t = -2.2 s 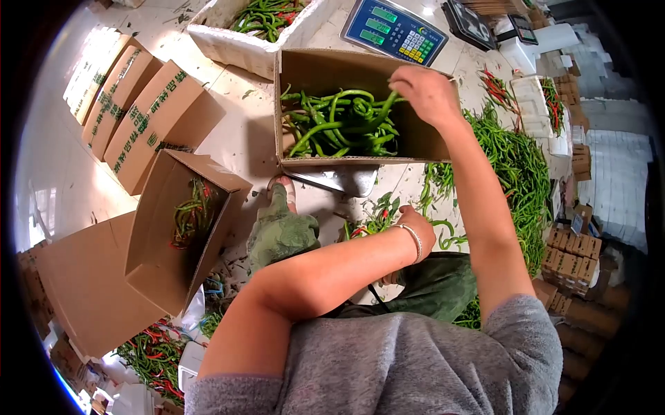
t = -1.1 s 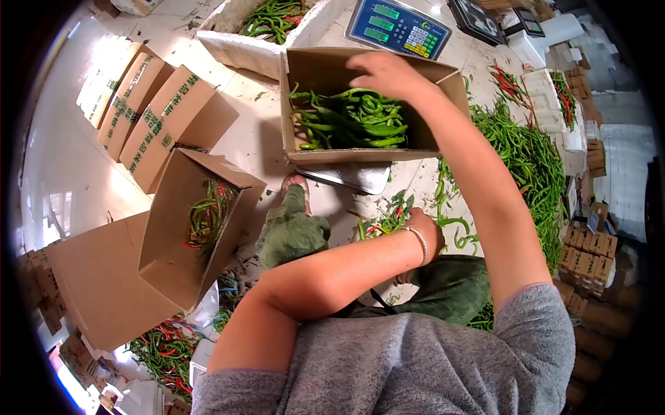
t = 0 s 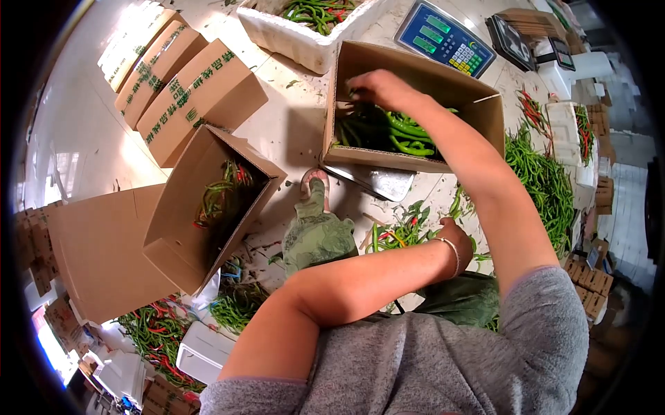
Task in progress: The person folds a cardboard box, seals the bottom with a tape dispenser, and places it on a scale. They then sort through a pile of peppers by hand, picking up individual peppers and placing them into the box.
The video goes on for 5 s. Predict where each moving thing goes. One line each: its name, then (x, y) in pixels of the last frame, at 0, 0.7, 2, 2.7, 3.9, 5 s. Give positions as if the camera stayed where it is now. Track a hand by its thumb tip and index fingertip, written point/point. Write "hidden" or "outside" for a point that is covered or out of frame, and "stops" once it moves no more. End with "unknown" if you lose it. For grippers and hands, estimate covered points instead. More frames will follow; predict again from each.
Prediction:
long arched green pepper: (355, 95) (427, 56) (443, 50) (383, 109) hidden hidden
curved green pepper: hidden hidden hidden hidden (472, 242) (476, 261)
left hand: (452, 262)/(453, 255) (447, 266)/(449, 261) (450, 270)/(454, 261) (453, 266)/(450, 261) (431, 275)/(430, 261) (483, 251)/(478, 250)
right hand: (357, 97)/(350, 89) (511, 76)/(503, 67) (511, 64)/(491, 55) (433, 130)/(429, 109) (469, 278)/(470, 275) (480, 251)/(476, 250)

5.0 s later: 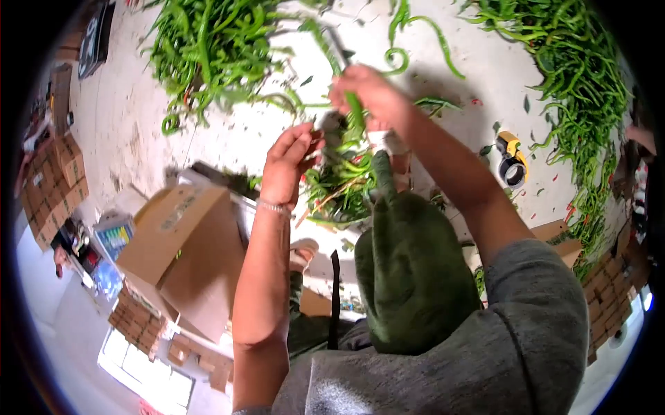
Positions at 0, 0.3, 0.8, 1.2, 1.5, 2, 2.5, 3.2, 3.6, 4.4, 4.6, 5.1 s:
curved green pepper: (353, 107) (347, 139) hidden hidden hidden hidden hidden hidden hidden hidden hidden hidden
curled green pepper: (396, 56) (396, 56) (349, 90) (332, 89) stops
thin hooked green pepper: (437, 36) (437, 36) (377, 104) (387, 86) (387, 86) (387, 86) hidden hidden hidden hidden hidden hidden
long wavy green pepper: hidden (399, 11) (399, 11) (345, 43) (318, 131) (296, 150) (282, 151) (268, 145) (256, 152) (270, 157) (287, 160) (313, 177)
bunch of green peppers: hidden hidden hidden hidden hidden hidden hidden hidden outside outside (422, 35) (435, 55)
thin dark green pepper: hidden hidden hidden hidden hidden hidden hidden hidden hidden outside (446, 72) (489, 87)
long red pepper: hidden hidden hidden hidden outside outside outside outside outside outside outside (378, 11)
left hand: (303, 137)/(312, 129) (306, 154)/(314, 148) (312, 140)/(320, 133) (302, 147)/(311, 139) (279, 112)/(279, 101) (270, 126)/(282, 119) (259, 131)/(264, 119) (228, 134)/(241, 127) (231, 142)/(241, 128) (240, 143)/(251, 129) (252, 145)/(264, 130) (276, 155)/(289, 142)
right hand: (336, 86)/(337, 89) (414, 58)/(425, 47) (383, 104)/(382, 92) (343, 34)/(357, 36) (310, 110)/(313, 105) (373, 36)/(380, 30) outside outside outside (409, 21)/(405, 14) (434, 66)/(431, 55) (480, 85)/(488, 77)

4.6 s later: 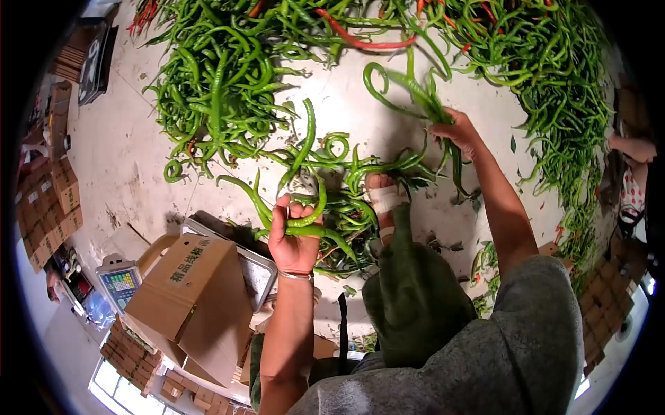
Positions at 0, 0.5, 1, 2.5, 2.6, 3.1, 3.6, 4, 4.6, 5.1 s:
long wavy green pepper: (309, 230) (328, 242) (328, 244) (340, 227) (341, 219) (332, 224) (288, 241) (298, 245) (292, 244) (290, 279)
bunch of green peppers: (421, 95) (431, 111) (431, 111) (384, 108) (388, 111) (337, 211) (297, 233) (302, 236) (294, 234) (287, 274)
thin dark green pepper: (455, 161) (489, 173) (489, 173) (489, 173) (489, 173) (489, 173) (489, 173) (447, 130) (388, 143) (372, 205)
long red pepper: (361, 44) (405, 109) (405, 109) (405, 109) (405, 109) (405, 109) (405, 109) (405, 109) (384, 148) (359, 196)
left hand: (272, 213)/(283, 199) (295, 223)/(307, 211) (297, 225)/(309, 211) (327, 203)/(332, 189) (328, 196)/(331, 182) (330, 193)/(330, 186) (256, 224)/(259, 208) (269, 227)/(273, 211) (265, 226)/(268, 209) (264, 263)/(265, 241)
right hand: (432, 127)/(429, 116) (471, 136)/(478, 126) (468, 124)/(469, 124) (399, 131)/(402, 119) (397, 135)/(400, 122) (360, 239)/(345, 206) (459, 143)/(459, 140) (430, 123)/(437, 118) (381, 122)/(388, 122) (354, 149)/(355, 145)

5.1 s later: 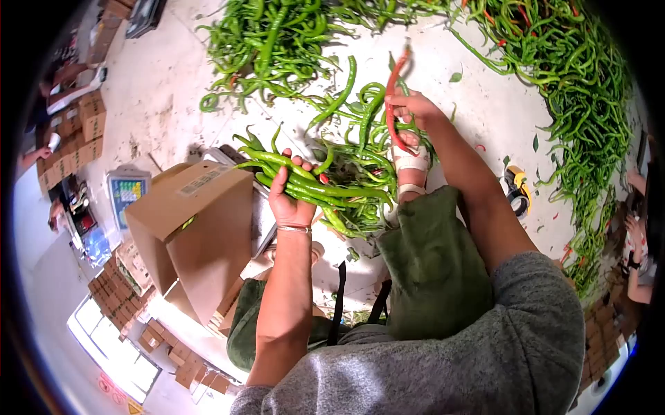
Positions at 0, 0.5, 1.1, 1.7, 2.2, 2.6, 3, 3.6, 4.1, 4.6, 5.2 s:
long wavy green pepper: (303, 196) (295, 235) hidden hidden hidden hidden hidden hidden hidden hidden hidden
bunch of green peppers: (303, 183) (294, 220) (229, 304) outside outside outside outside (174, 405) (180, 361) hidden hidden
thin dark green pepper: (403, 89) (364, 103) (181, 299) outside outside outside (254, 414) hidden hidden hidden hidden
long red pepper: (391, 102) (350, 116) (250, 197) (295, 325) (324, 322) (332, 303) (268, 282) (307, 176) (301, 161) (371, 196) (371, 196)
left hand: (283, 170)/(289, 152) (280, 213)/(283, 193) (219, 282)/(220, 246) (263, 410)/(245, 389) outside/(255, 414) outside/(252, 409) (254, 406)/(236, 396) (169, 405)/(157, 397) (201, 354)/(179, 331) (269, 316)/(257, 295) (251, 288)/(245, 268)
right hand: (387, 100)/(389, 99) (345, 108)/(349, 107) (207, 309)/(195, 273) outside outside outside/(293, 411) (265, 407)/(247, 407) (268, 393)/(260, 377) (267, 366)/(246, 352) (295, 316)/(283, 292) (364, 153)/(362, 118)

